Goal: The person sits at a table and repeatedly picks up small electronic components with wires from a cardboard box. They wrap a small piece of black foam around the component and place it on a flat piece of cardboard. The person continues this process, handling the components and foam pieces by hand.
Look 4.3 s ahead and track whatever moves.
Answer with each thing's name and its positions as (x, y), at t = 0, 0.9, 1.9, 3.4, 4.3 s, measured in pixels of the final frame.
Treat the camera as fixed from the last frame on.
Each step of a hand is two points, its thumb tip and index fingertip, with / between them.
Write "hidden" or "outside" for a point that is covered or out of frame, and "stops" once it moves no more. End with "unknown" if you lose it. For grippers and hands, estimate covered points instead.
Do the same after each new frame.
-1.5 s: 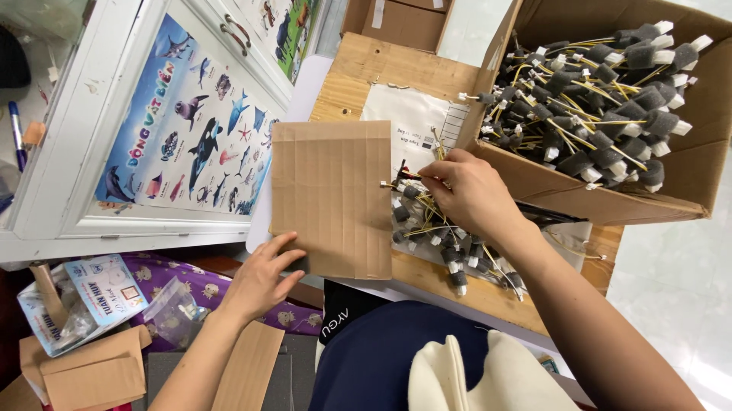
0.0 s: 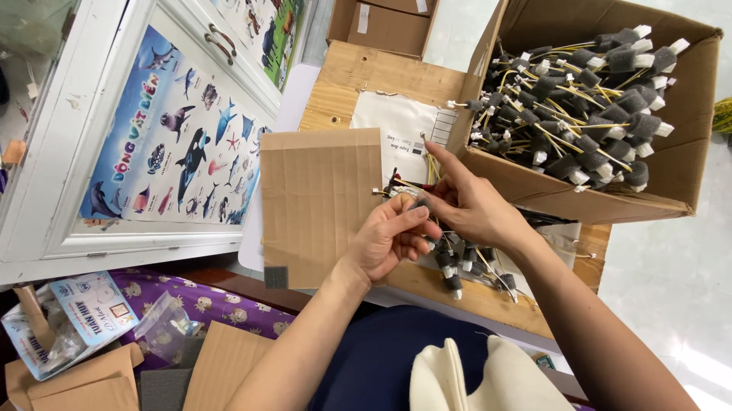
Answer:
yellow wire harness with white connectors: (421, 191) (421, 185) (423, 189) (456, 221) (432, 207)
small black foam strip: (419, 207) (407, 193) (407, 192) (442, 214) hidden
left hand: (419, 209)/(409, 214) (403, 201)/(407, 210) (388, 192)/(407, 228) (425, 223)/(418, 171) (431, 254)/(431, 250)
right hand: (423, 198)/(426, 145) (426, 190)/(421, 164) (429, 188)/(433, 182) (460, 211)/(456, 218) (423, 204)/(418, 197)

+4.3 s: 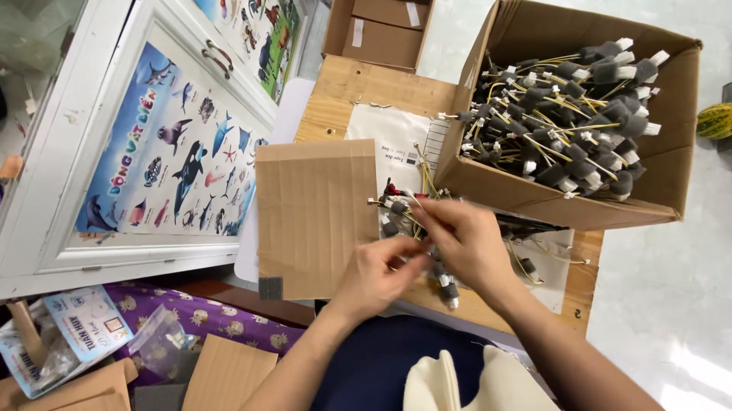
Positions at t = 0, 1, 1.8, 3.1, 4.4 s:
yellow wire harness with white connectors: (428, 217) (409, 196) (420, 196) (420, 197) (419, 218)
small black foam strip: (277, 288) hidden (281, 295) (407, 202) (409, 216)
left hand: (428, 263)/(427, 259) (287, 299)/(285, 283) (274, 347)/(264, 324) (405, 205)/(400, 208) (396, 207)/(403, 186)
right hand: (419, 214)/(414, 207) (407, 201)/(405, 197) (421, 203)/(414, 191) (425, 204)/(417, 177) (435, 232)/(429, 218)

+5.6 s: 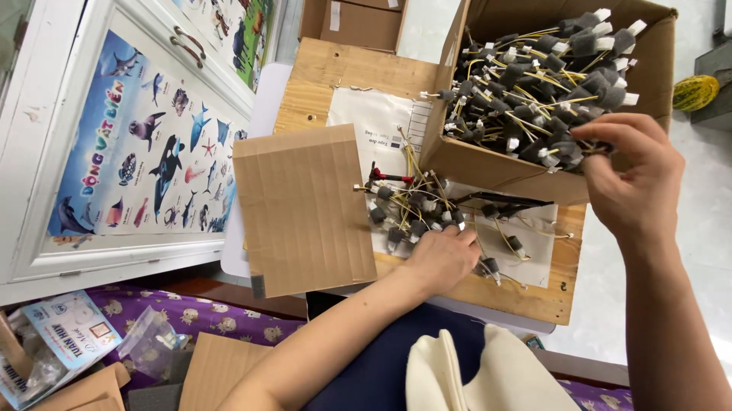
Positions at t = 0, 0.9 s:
yellow wire harness with white connectors: (578, 150) (550, 159)
small black foam strip: (565, 150) (541, 160)
yellow wire harness with foam sleeve: (455, 225) (440, 202)
left hand: (462, 262)/(462, 260) (421, 232)/(423, 226)
right hand: (595, 156)/(574, 132) (457, 203)/(454, 193)

